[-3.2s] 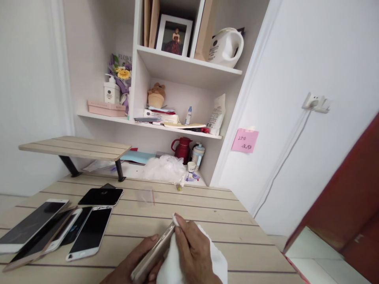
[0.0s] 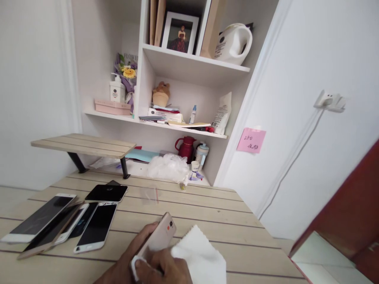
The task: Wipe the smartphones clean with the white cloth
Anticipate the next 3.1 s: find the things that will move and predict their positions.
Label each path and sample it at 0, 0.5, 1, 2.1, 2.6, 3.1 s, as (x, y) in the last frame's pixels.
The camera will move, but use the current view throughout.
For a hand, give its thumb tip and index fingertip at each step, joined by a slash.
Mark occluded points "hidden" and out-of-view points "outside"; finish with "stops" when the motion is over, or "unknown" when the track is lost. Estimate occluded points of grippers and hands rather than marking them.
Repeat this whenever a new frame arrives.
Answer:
gold keypad phone: (155, 245) (152, 247) (151, 251) (149, 247) (146, 243) (143, 236)
left hand: (160, 231)/(164, 229) (160, 233)/(162, 233) (159, 229)/(163, 236) (156, 221)/(158, 236) (154, 218)/(158, 232) (142, 215)/(146, 225)

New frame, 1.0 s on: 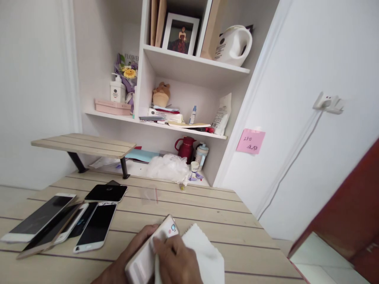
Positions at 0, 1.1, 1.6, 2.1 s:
gold keypad phone: (151, 251) (149, 247) (146, 242) (143, 236)
left hand: (159, 229)/(163, 236) (156, 221)/(158, 236) (154, 218)/(159, 232) (143, 215)/(146, 225)
right hand: (159, 249)/(157, 256) (172, 246)/(163, 227) unknown

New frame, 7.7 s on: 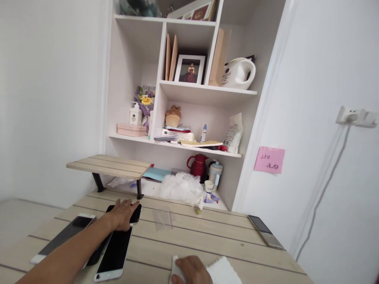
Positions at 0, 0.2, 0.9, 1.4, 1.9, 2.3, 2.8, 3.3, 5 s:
white cloth: hidden hidden (217, 283) outside outside outside outside outside outside
black smartphone: (124, 213) (125, 212) (142, 212) (163, 265) (174, 253) (167, 252) (177, 271) (174, 261) hidden
left hand: (130, 224)/(138, 205) (126, 224)/(141, 201) (152, 201)/(150, 202) (168, 241)/(167, 239) (174, 242)/(183, 260) (168, 246)/(171, 249) (180, 254)/(191, 264) (173, 247)/(185, 257) unknown

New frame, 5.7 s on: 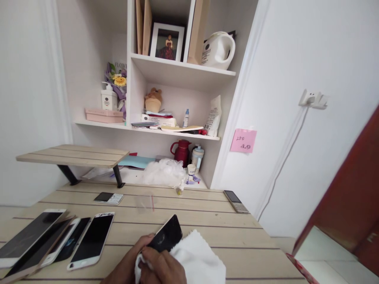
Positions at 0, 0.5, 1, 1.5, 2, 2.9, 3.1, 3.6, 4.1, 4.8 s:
black smartphone: (160, 244) (154, 252) (152, 250) (153, 253) (153, 253) (148, 247) (148, 244) (147, 246) (150, 247) hidden
left hand: (156, 236)/(146, 254) (154, 232)/(160, 266) (151, 233)/(162, 253) (152, 231)/(160, 263) (151, 232)/(160, 267) (146, 230)/(159, 247) (145, 227)/(159, 245) (144, 228)/(158, 245) (145, 229)/(157, 252) unknown

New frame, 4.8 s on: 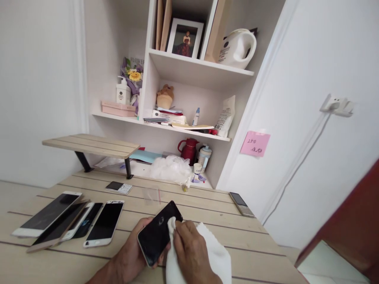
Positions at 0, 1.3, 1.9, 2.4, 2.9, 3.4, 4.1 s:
black smartphone: hidden (164, 239) (164, 242) (161, 247) (162, 244) stops
right hand: (176, 235)/(169, 231) (162, 254)/(154, 243) (169, 246)/(159, 237) (185, 228)/(176, 221) (186, 228)/(178, 227) (183, 229)/(176, 233) (186, 227)/(177, 226)

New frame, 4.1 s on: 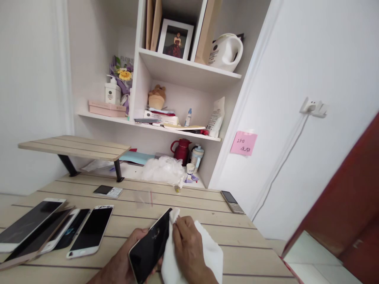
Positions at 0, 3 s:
black smartphone: (151, 246) (159, 245)
right hand: (177, 229)/(169, 228) (154, 245)/(156, 257)

